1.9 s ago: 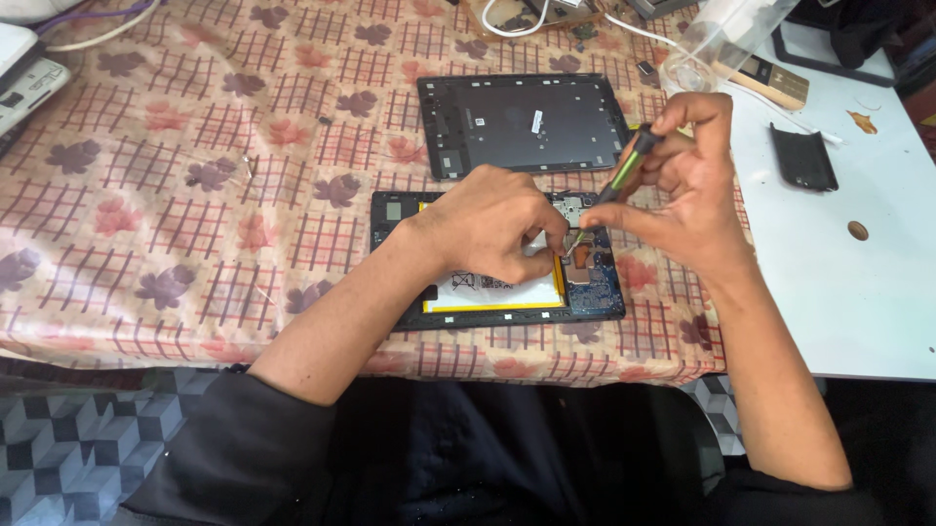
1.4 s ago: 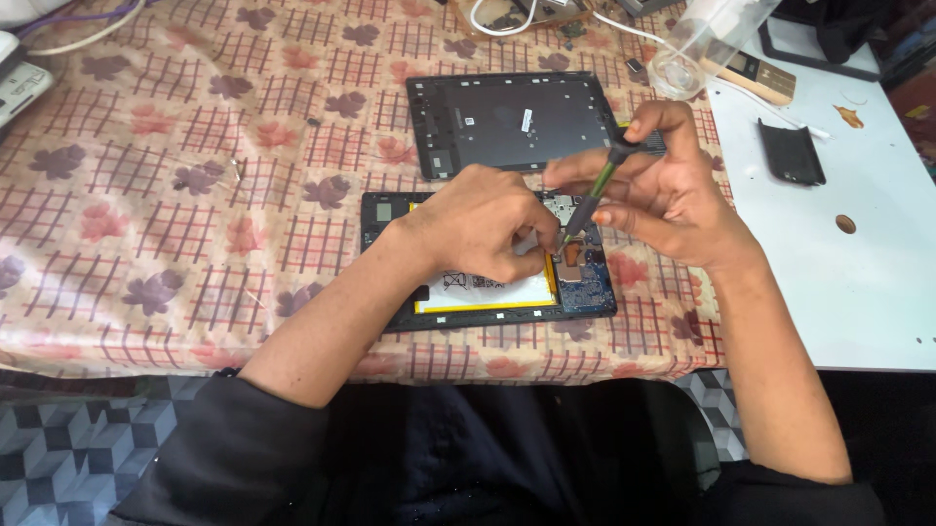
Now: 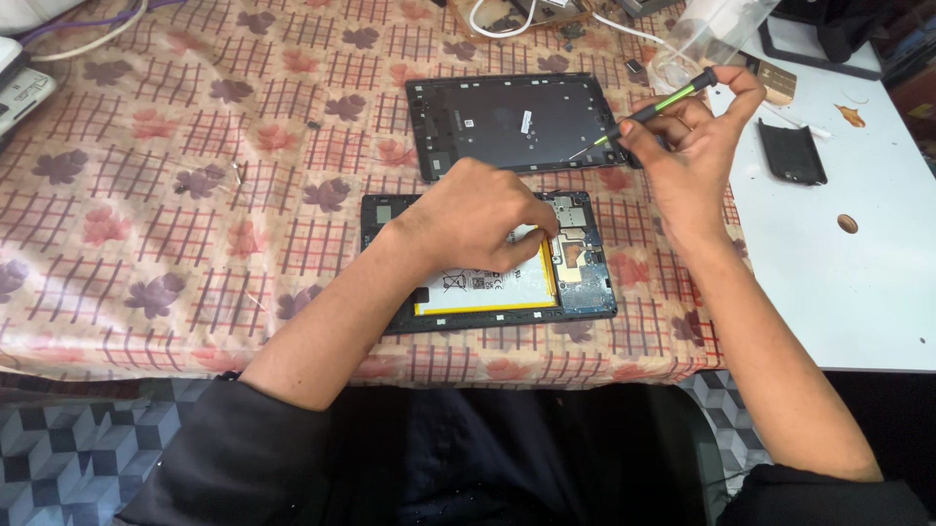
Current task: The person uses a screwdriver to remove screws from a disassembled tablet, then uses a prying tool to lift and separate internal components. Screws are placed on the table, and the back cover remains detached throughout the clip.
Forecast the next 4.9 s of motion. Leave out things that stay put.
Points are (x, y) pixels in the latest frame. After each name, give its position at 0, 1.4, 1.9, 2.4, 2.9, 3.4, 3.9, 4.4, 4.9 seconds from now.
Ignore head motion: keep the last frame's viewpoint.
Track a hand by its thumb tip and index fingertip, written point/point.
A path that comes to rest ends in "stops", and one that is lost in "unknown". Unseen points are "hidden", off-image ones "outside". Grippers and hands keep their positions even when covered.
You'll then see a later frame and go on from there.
black and green precision screwdriver: (648, 113) (664, 113) (624, 135) (620, 137) (621, 117) (638, 118) (643, 121) (625, 126) (627, 126)
left hand: (535, 238)/(544, 233) (538, 232)/(546, 219) (537, 225)/(542, 218) (537, 224)/(544, 218) (536, 228)/(545, 224) (537, 230)/(544, 224) (543, 189)/(527, 182) (540, 193)/(534, 186) (541, 194)/(532, 192)
right hand: (630, 130)/(707, 82) (663, 120)/(728, 68) (618, 143)/(681, 85) (610, 140)/(675, 87) (618, 121)/(689, 101) (633, 129)/(698, 100) (637, 122)/(712, 90) (616, 135)/(691, 94) (618, 137)/(694, 95)

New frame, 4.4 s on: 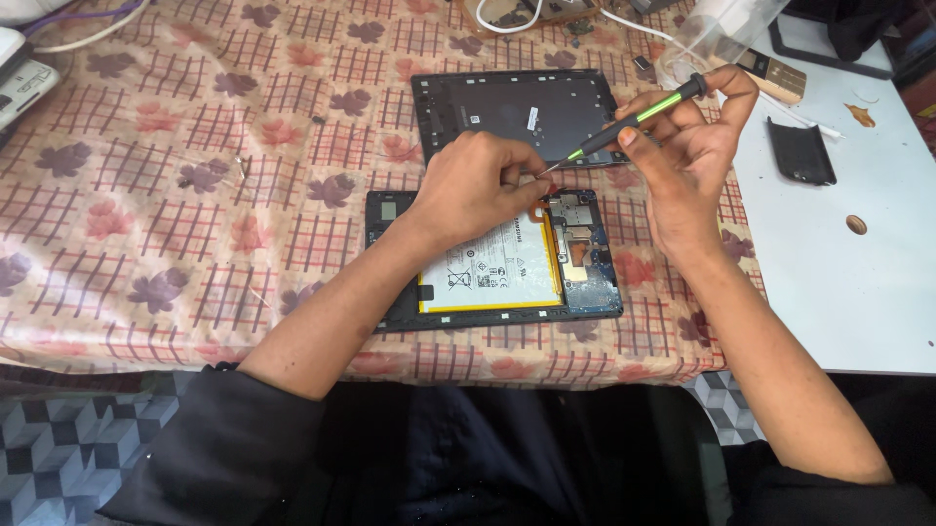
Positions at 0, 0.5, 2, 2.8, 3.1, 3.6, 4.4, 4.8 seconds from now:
black and green precision screwdriver: (630, 121) (632, 121) (634, 125) (633, 142) (645, 135) (642, 135) (644, 136) (623, 136)
left hand: (543, 188)/(538, 181) (544, 189)/(535, 187) (542, 191)/(535, 184) (541, 203)/(546, 195) (537, 206)/(547, 199) (558, 215)/(564, 205) (561, 221)/(546, 216) (557, 219)/(537, 220)
right hand: (621, 129)/(697, 89) (622, 132)/(701, 90) (625, 133)/(708, 90) (637, 156)/(690, 98) (648, 144)/(703, 92) (649, 146)/(699, 95) (648, 142)/(708, 95) (612, 162)/(669, 91)

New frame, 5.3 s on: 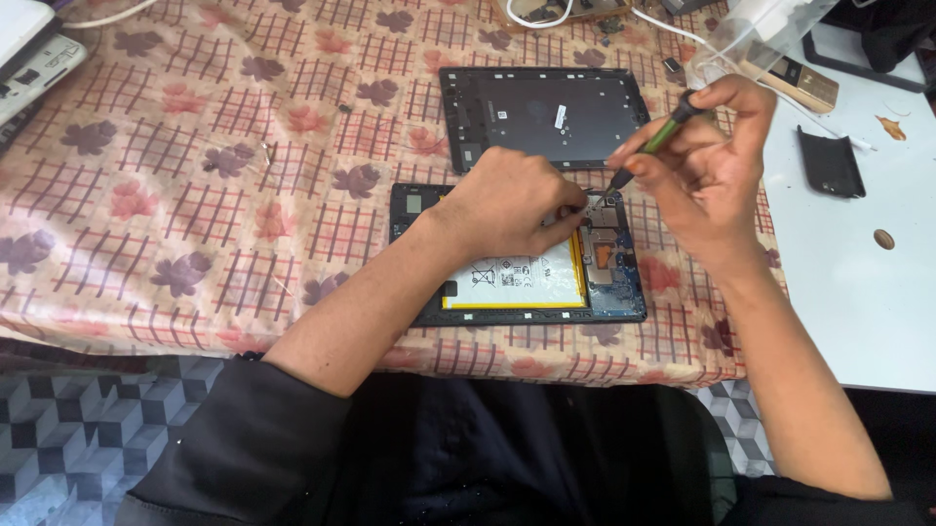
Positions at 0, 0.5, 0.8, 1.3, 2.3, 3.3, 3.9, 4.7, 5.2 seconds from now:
black and green precision screwdriver: (651, 146) (670, 145) (662, 143) (661, 143) (658, 147) (651, 142) (672, 117) (654, 114) (695, 107)
left hand: (576, 219)/(567, 218) (578, 220)/(569, 214) (576, 219)/(569, 215) (570, 208)/(570, 206) (567, 209)/(567, 207) (566, 209)/(569, 206) (560, 190)/(567, 143) (549, 171)/(550, 136) (570, 198)/(578, 194)
right hand: (631, 153)/(703, 99) (649, 133)/(727, 83) (646, 137)/(726, 92) (648, 143)/(719, 87) (637, 151)/(723, 91) (631, 169)/(698, 95) (662, 125)/(741, 100) (647, 123)/(721, 101) (688, 111)/(776, 80)

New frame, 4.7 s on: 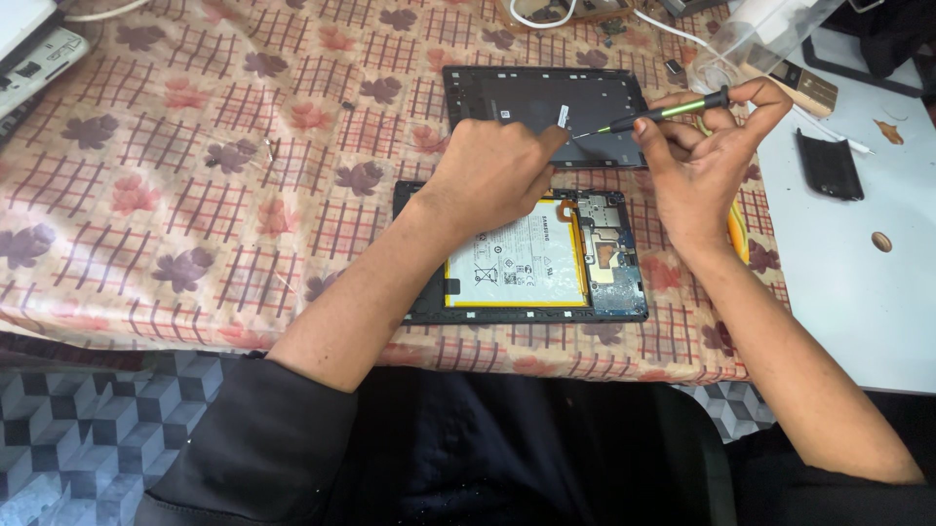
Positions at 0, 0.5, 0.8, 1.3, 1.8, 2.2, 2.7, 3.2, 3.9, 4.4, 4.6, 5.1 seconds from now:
black and green precision screwdriver: (654, 115) (695, 109) (699, 136) (655, 147) (654, 147) (658, 145) (657, 146) (662, 146) (665, 146) (659, 153) stops
left hand: (550, 171)/(551, 136) (571, 198)/(579, 194) (570, 214)/(577, 210) stops
right hand: (647, 124)/(721, 103) (688, 113)/(775, 83) (694, 134)/(766, 81) (646, 149)/(709, 95) (645, 150)/(707, 97) (649, 146)/(711, 94) (645, 148)/(711, 97) (643, 147)/(721, 97) (649, 152)/(726, 103) (638, 157)/(719, 115) (636, 162)/(718, 118) (632, 164)/(712, 111)

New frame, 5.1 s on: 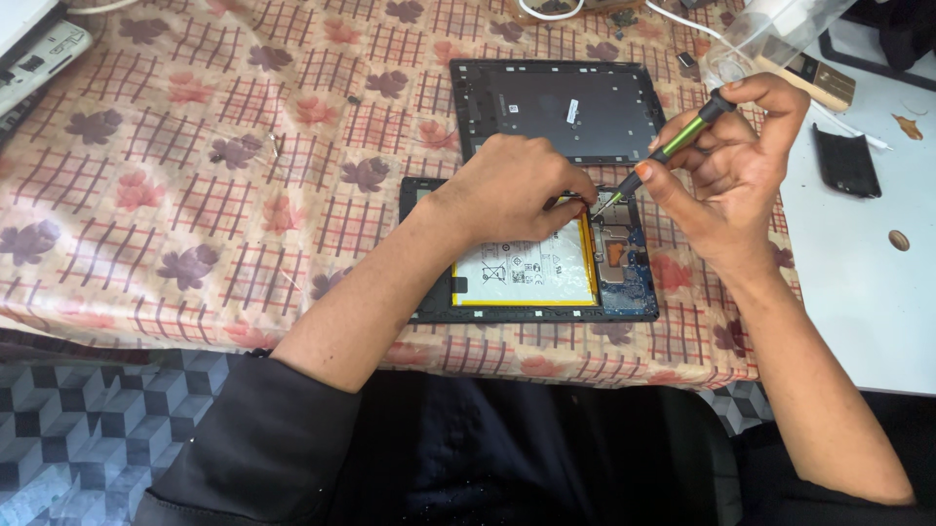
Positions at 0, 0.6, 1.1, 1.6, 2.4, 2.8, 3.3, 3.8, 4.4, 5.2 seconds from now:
black and green precision screwdriver: (664, 152) (641, 152) (655, 157) (675, 144) (663, 157) (683, 151) (688, 153) (695, 151) (682, 155) (712, 143)
left hand: (575, 210)/(585, 206) (575, 212)/(583, 205) (575, 211)/(584, 205) (576, 210)/(587, 207) (581, 217)/(588, 212) (584, 226)/(579, 220) (585, 221)/(586, 218) (579, 229)/(577, 222) (581, 227)/(577, 217) (586, 199)/(589, 202)
right hand: (640, 160)/(725, 105) (637, 171)/(688, 102) (639, 164)/(711, 112) (657, 147)/(738, 104) (648, 161)/(725, 122) (668, 163)/(755, 124) (674, 160)/(762, 121) (680, 159)/(769, 123) (669, 163)/(756, 124) (697, 152)/(793, 110)

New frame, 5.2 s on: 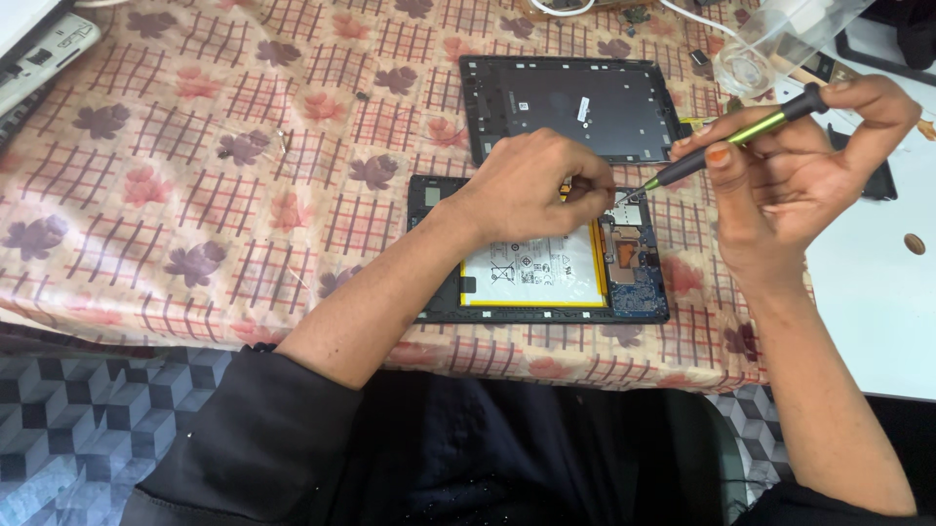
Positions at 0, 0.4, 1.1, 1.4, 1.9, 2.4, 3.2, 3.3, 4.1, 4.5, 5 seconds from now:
black and green precision screwdriver: (727, 143) (733, 140) (726, 144) (725, 145) (728, 145) (723, 147) (686, 158) (686, 158) (680, 159) (676, 158) (663, 170)
left hand: (597, 198)/(599, 202) (594, 219)/(587, 209) (591, 204)/(607, 200) (592, 205)/(614, 199) (588, 207)/(623, 188) (593, 211)/(626, 188) (577, 201)/(596, 204) stops
right hand: (711, 152)/(812, 110) (712, 152)/(817, 115) (705, 157)/(808, 115) (703, 158)/(806, 117) (708, 158)/(817, 116) (704, 159)/(810, 118) (669, 165)/(756, 127) (669, 164)/(754, 129) (661, 166)/(743, 126) (657, 163)/(737, 108) (663, 169)/(718, 121)

